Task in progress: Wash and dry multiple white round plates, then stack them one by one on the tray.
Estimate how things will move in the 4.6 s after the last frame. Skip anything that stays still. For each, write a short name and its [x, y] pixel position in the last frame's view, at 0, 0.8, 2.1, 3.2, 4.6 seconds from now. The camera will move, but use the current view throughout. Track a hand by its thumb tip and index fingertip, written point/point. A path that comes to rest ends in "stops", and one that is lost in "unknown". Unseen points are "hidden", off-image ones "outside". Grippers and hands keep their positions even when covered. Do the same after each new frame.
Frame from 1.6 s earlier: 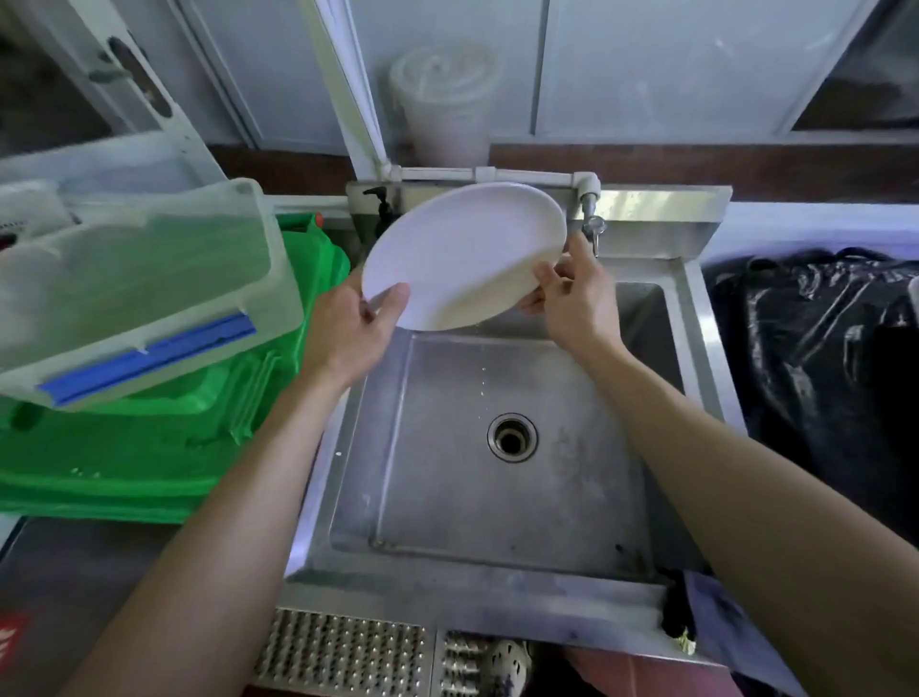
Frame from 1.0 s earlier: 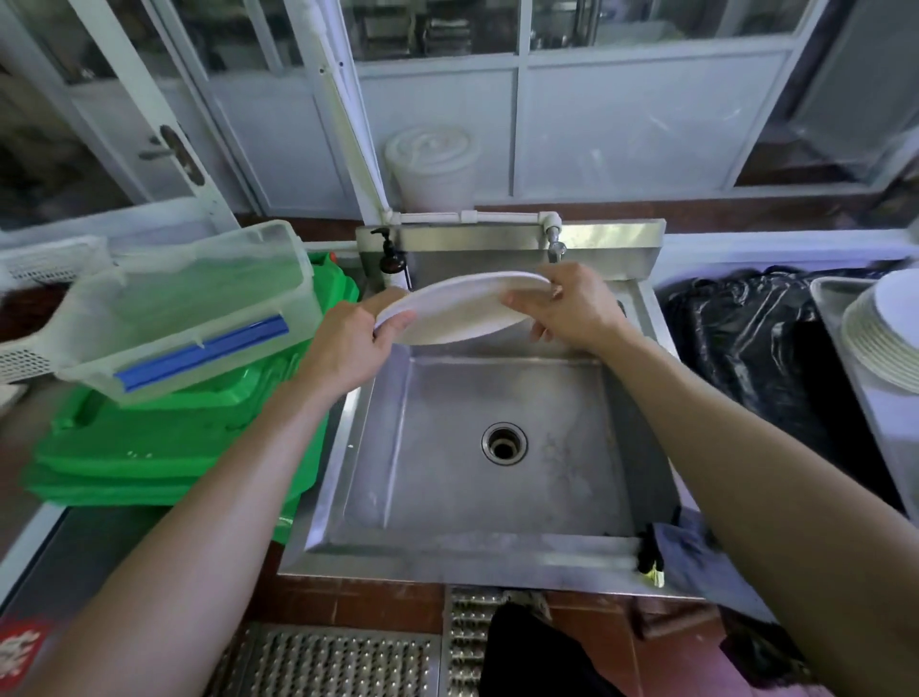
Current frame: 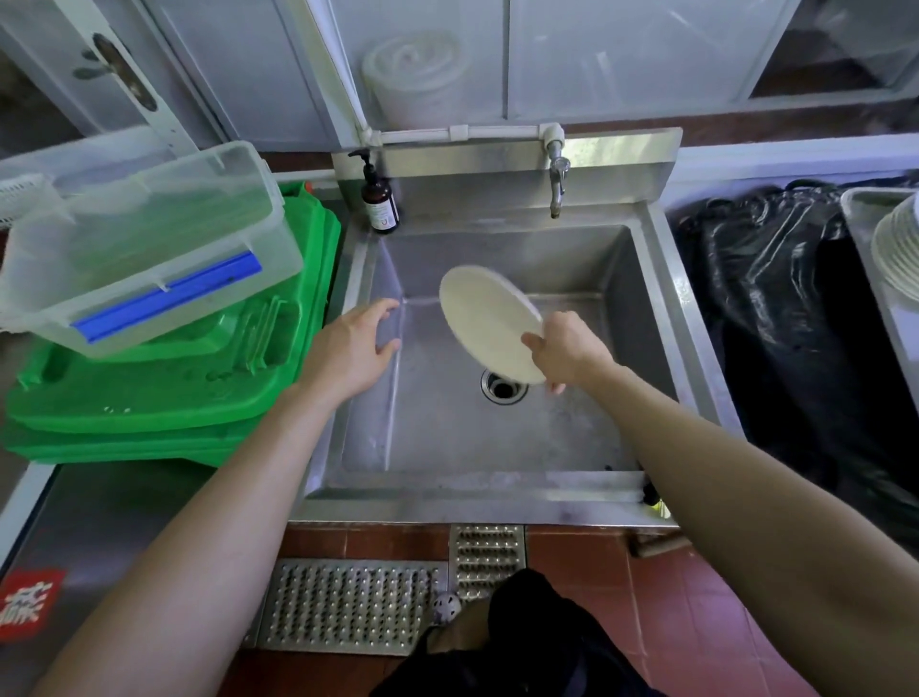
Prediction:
white round plate: [494, 323] [517, 362] [528, 379] [438, 422] [420, 377]
gray and yellow cloth: [656, 499] [656, 499] [674, 412] [424, 357] [422, 347]
left hand: [399, 338]/[396, 297] [494, 348]/[479, 347] [495, 333]/[496, 339] [361, 397]/[373, 388] [347, 366]/[362, 353]
right hand: [535, 338]/[544, 350] [619, 422]/[607, 395] [682, 379]/[695, 388] [411, 361]/[422, 315] [412, 363]/[408, 323]

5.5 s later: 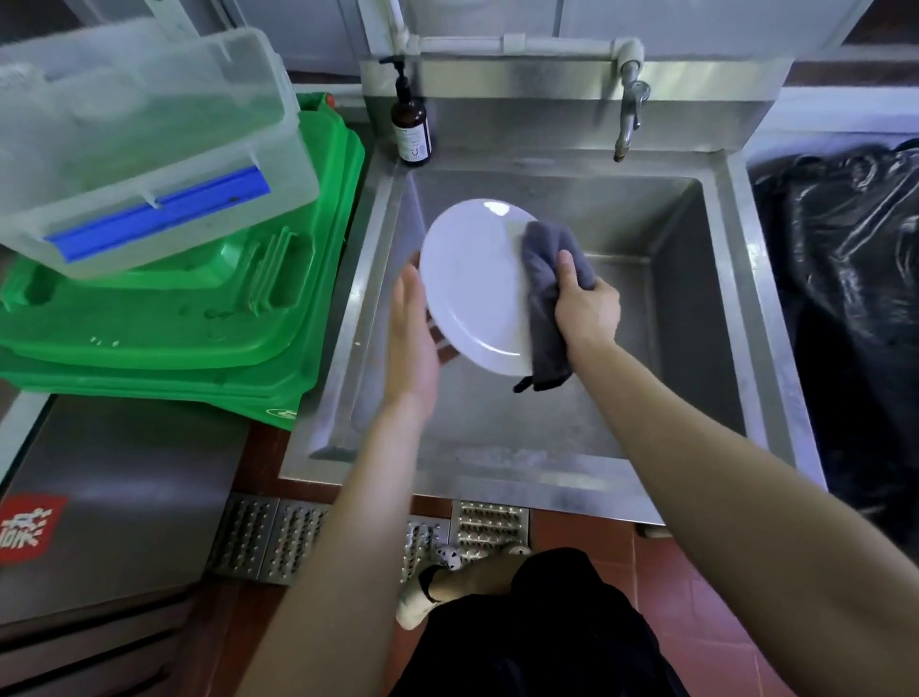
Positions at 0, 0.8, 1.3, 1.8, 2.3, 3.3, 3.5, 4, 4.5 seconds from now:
white round plate: [491, 287] [513, 340] [462, 307] [488, 310] [481, 296] [494, 268] [526, 252] [573, 233] [598, 243]
gray and yellow cloth: [550, 299] [505, 262] [471, 344] [561, 284] [576, 339] [538, 265] [577, 259] [599, 182] [612, 213]
left hand: [414, 270]/[438, 262] [437, 275]/[452, 268] [389, 278]/[399, 266] [434, 250]/[427, 268] [464, 293]/[404, 256] [477, 271]/[436, 208] [512, 258]/[478, 190] [577, 222]/[554, 130] [599, 236]/[596, 142]
right hand: [562, 253]/[557, 278] [495, 223]/[523, 239] [467, 369]/[448, 330] [549, 277]/[564, 266] [595, 293]/[571, 302] [550, 259]/[543, 257] [539, 254]/[542, 188] [606, 121]/[607, 104] [623, 137]/[600, 146]

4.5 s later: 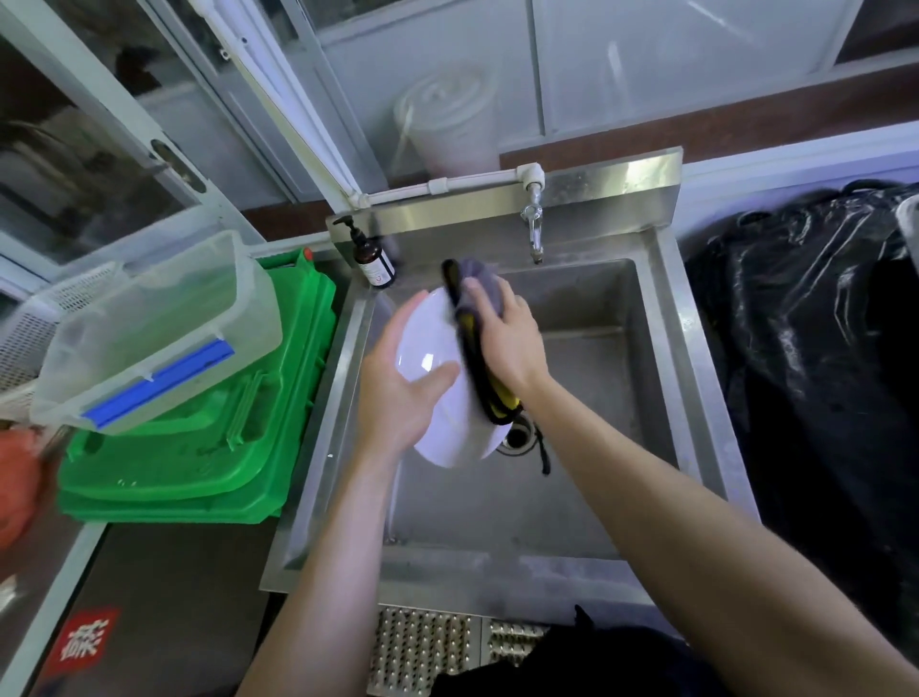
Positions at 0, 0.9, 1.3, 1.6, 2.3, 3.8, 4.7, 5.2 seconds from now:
white round plate: [451, 377] [428, 339] [462, 373] [467, 355] [351, 381] [462, 410] [402, 354] [442, 365]
gray and yellow cloth: [482, 338] [490, 327] [518, 339] [524, 375] [342, 327] [481, 353] [406, 371] [460, 383]
left hand: [452, 370]/[430, 300] [433, 339]/[411, 256] [479, 301]/[476, 282] [401, 336]/[426, 334] [298, 318]/[322, 315] [425, 333]/[440, 346] [342, 331]/[363, 336] [384, 351]/[401, 362]
right hand: [465, 285]/[469, 283] [482, 258]/[486, 283] [494, 264]/[504, 316] [536, 316]/[530, 343] [318, 326]/[317, 286] [441, 365]/[478, 341] [403, 402]/[372, 386] [448, 407]/[412, 399]

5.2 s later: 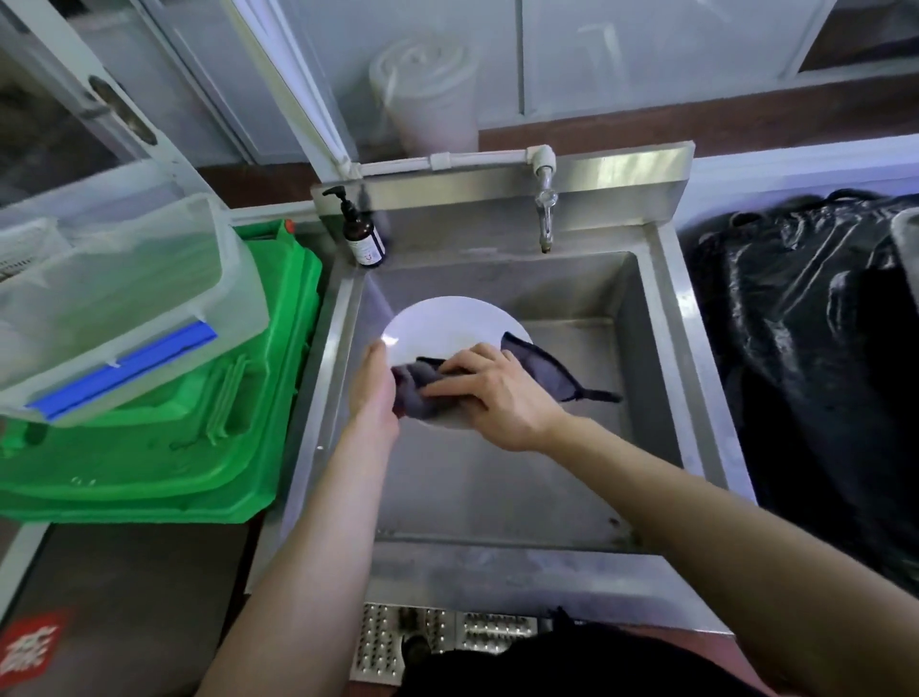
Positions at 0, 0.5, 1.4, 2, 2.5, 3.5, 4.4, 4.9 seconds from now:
white round plate: [452, 356] [463, 360] [404, 428] [435, 418] [577, 471] outside outside outside
gray and yellow cloth: [481, 378] [485, 358] [419, 366] [520, 470] [731, 569] [749, 588] stops
left hand: [390, 339]/[407, 351] [406, 340]/[422, 349] [348, 377]/[378, 378] [384, 387]/[399, 383] [490, 445]/[505, 440] [912, 336]/outside outside outside
right hand: [467, 403]/[426, 394] [481, 391]/[442, 381] [409, 386]/[393, 354] [568, 504]/[520, 472] [699, 616]/[672, 559] outside outside outside

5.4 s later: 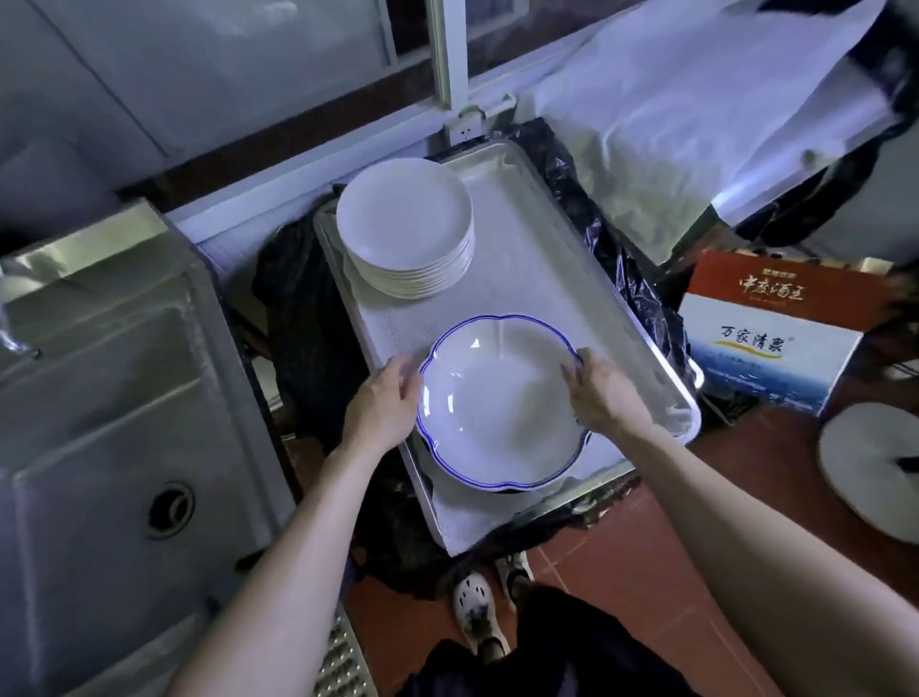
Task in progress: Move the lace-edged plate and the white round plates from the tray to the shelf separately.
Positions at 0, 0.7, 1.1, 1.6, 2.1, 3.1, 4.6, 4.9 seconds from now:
blue-rimmed scalloped plate: [501, 402] [501, 403] [511, 389] [685, 486] outside hidden hidden hidden
left hand: [418, 376]/[413, 363] [428, 388]/[427, 358] [440, 368]/[443, 342] [620, 404]/[646, 375] outside unknown
right hand: [569, 362]/[576, 361] [572, 382]/[575, 377] [596, 372]/[595, 394] [812, 556]/[769, 555] outside unknown

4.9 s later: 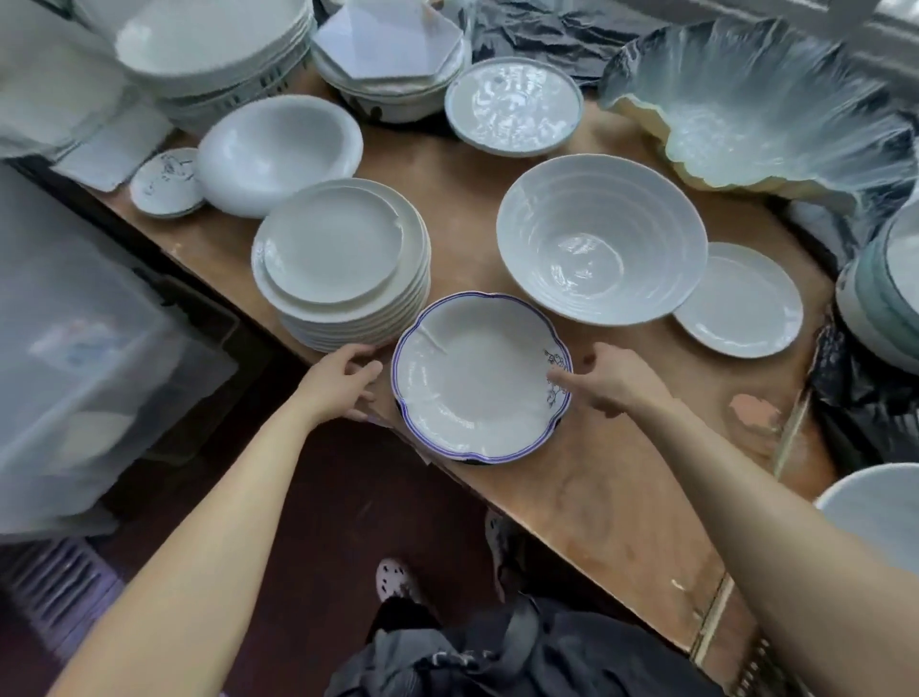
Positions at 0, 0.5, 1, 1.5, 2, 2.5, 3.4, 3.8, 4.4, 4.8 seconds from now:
left hand: [382, 365]/[378, 350] outside outside unknown
right hand: [546, 375]/[586, 382] outside/[1, 634] outside outside unknown

